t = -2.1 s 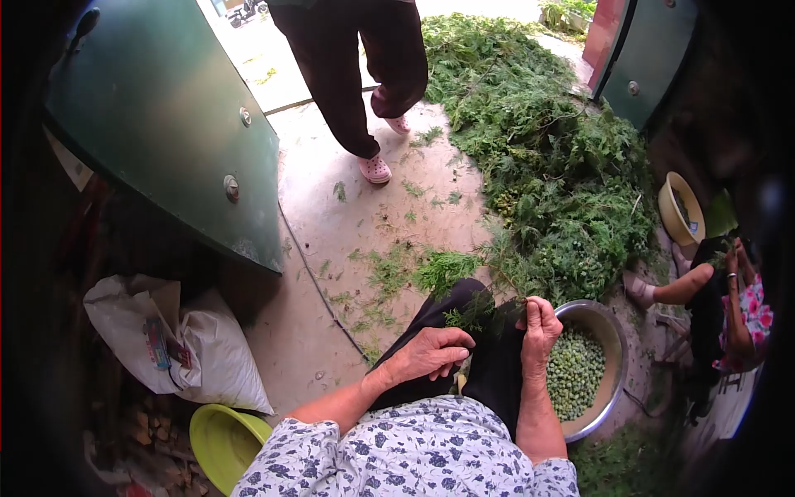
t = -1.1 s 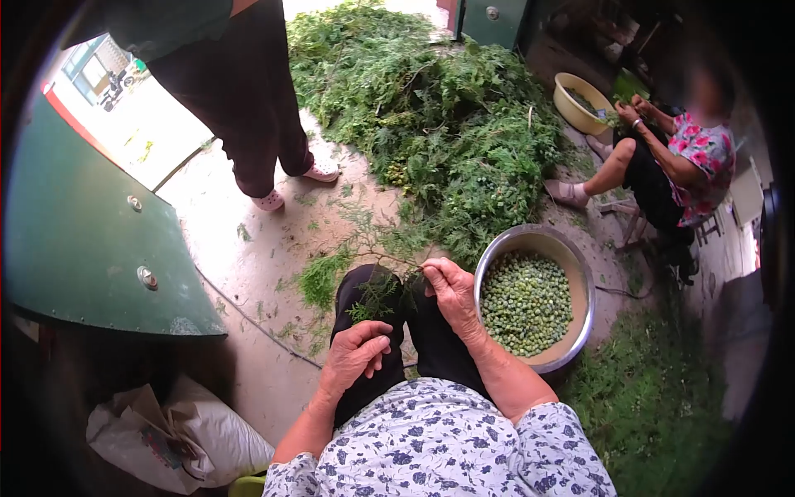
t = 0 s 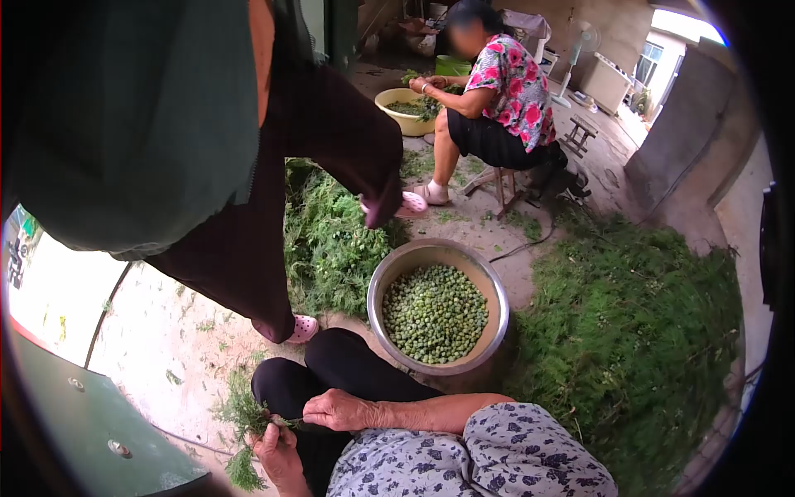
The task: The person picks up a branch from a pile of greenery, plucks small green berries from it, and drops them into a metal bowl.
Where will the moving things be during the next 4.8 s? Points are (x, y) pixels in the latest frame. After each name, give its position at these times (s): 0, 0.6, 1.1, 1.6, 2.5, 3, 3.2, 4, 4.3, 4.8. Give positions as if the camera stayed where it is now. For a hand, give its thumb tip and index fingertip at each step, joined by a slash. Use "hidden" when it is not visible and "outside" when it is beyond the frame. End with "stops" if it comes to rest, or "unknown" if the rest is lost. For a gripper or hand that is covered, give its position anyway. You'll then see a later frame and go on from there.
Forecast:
thin green cypress sprig: (245, 420) (235, 408) (201, 436) hidden hidden hidden hidden hidden hidden hidden
left hand: (272, 426)/(264, 414) (240, 425)/(239, 414) (222, 439)/(227, 436) (291, 477)/(299, 484) (287, 452)/(285, 451) (296, 428)/(294, 426) (291, 431)/(293, 429) (259, 463)/(258, 461) (186, 429)/(179, 424) (237, 264)/(238, 259)
right hand: (308, 419)/(310, 417) (286, 397)/(289, 396) (260, 448)/(258, 436) (255, 360)/(256, 352) (274, 321)/(272, 321) (278, 300)/(277, 299) (302, 275)/(301, 278) (329, 268)/(327, 270) (352, 250)/(347, 252) (378, 267)/(375, 270)

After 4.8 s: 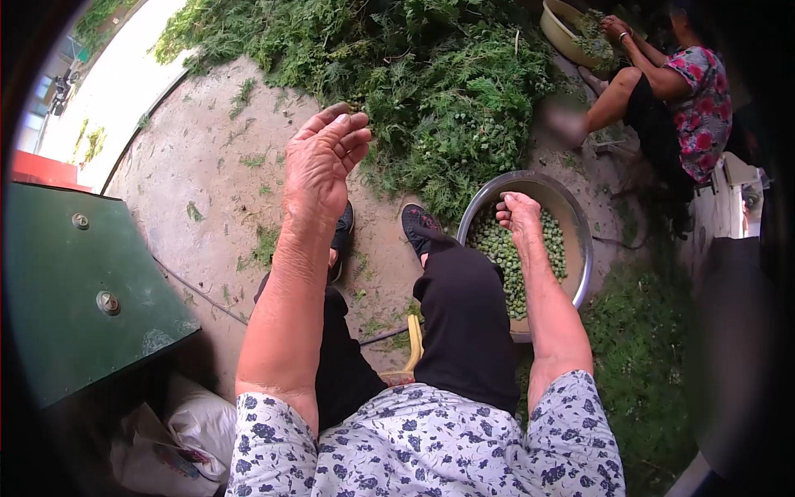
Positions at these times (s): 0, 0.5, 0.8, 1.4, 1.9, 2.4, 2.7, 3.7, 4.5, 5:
cypress branch with green berries: hidden (418, 171) (418, 171) (418, 171) (418, 171) (412, 180) (381, 146) (241, 94) (265, 77) (294, 65)
left hand: (337, 117)/(341, 109) (315, 112)/(322, 109) (307, 108)/(315, 105) (307, 109)/(317, 107) (307, 111)/(317, 108) (307, 108)/(315, 106) (314, 109)/(321, 104) (330, 105)/(333, 96) (325, 94)/(328, 87) (345, 96)/(348, 88)
right hand: (508, 193)/(502, 193) (449, 191)/(453, 177) (444, 189)/(446, 185) (424, 166)/(431, 156) (421, 179)/(428, 162) (429, 173)/(430, 178) (430, 134)/(427, 140) (355, 68)/(347, 55) (428, 31)/(423, 28) (368, 69)/(373, 65)

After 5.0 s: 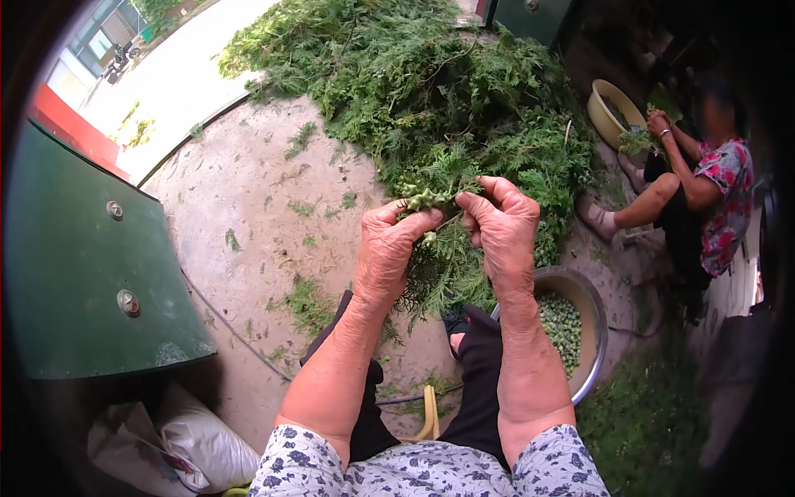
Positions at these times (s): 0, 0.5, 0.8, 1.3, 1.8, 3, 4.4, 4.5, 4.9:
cypress branch with green berries: (437, 234) (420, 238) (421, 240) (423, 234) (426, 243) (416, 249) (376, 249) (383, 250) (387, 270)
left hand: (437, 215)/(439, 206) (423, 212)/(426, 210) (433, 220)/(435, 210) (430, 214)/(426, 218) (432, 218)/(421, 225) (429, 219)/(413, 228) (363, 191)/(363, 196) (370, 192)/(369, 196) (402, 199)/(402, 203)
right hand: (461, 191)/(463, 185) (456, 193)/(455, 179) (443, 194)/(436, 197) (457, 191)/(449, 182) (436, 212)/(433, 190) (451, 196)/(441, 198) (565, 333)/(567, 317) (552, 304)/(555, 290) (412, 226)/(417, 210)

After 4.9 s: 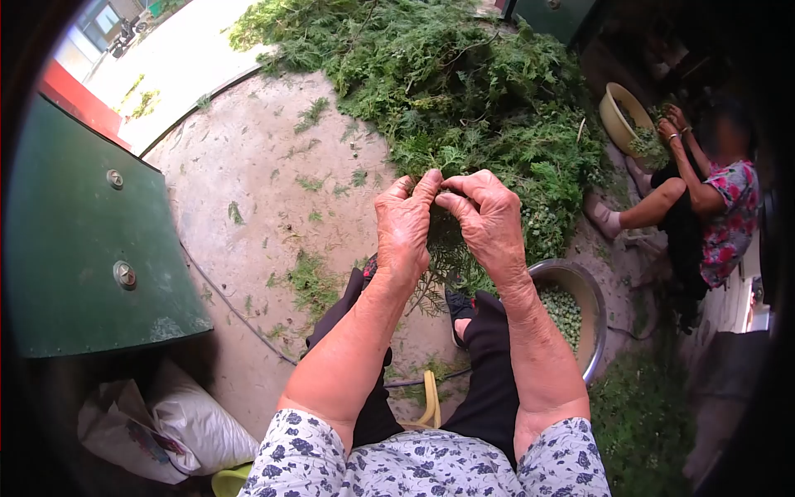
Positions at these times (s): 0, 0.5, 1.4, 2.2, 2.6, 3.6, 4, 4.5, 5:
cypress branch with green berries: (442, 234) (453, 227) (448, 220) (432, 221) (446, 221) (447, 213) (451, 210) (465, 217) (451, 223)
left hand: (435, 172)/(433, 177) (469, 205)/(469, 195) (451, 186)/(450, 188) (391, 158)/(392, 160) (383, 149)/(403, 150) (404, 157)/(412, 165) (416, 163)/(421, 156) (478, 205)/(476, 189) (475, 199)/(472, 195)
right hand: (446, 199)/(451, 183) (468, 179)/(463, 184) (478, 186)/(471, 180) (575, 237)/(571, 222) (560, 265)/(556, 259) (488, 194)/(492, 183) (487, 197)/(487, 185) (487, 198)/(485, 180) (509, 181)/(506, 170)

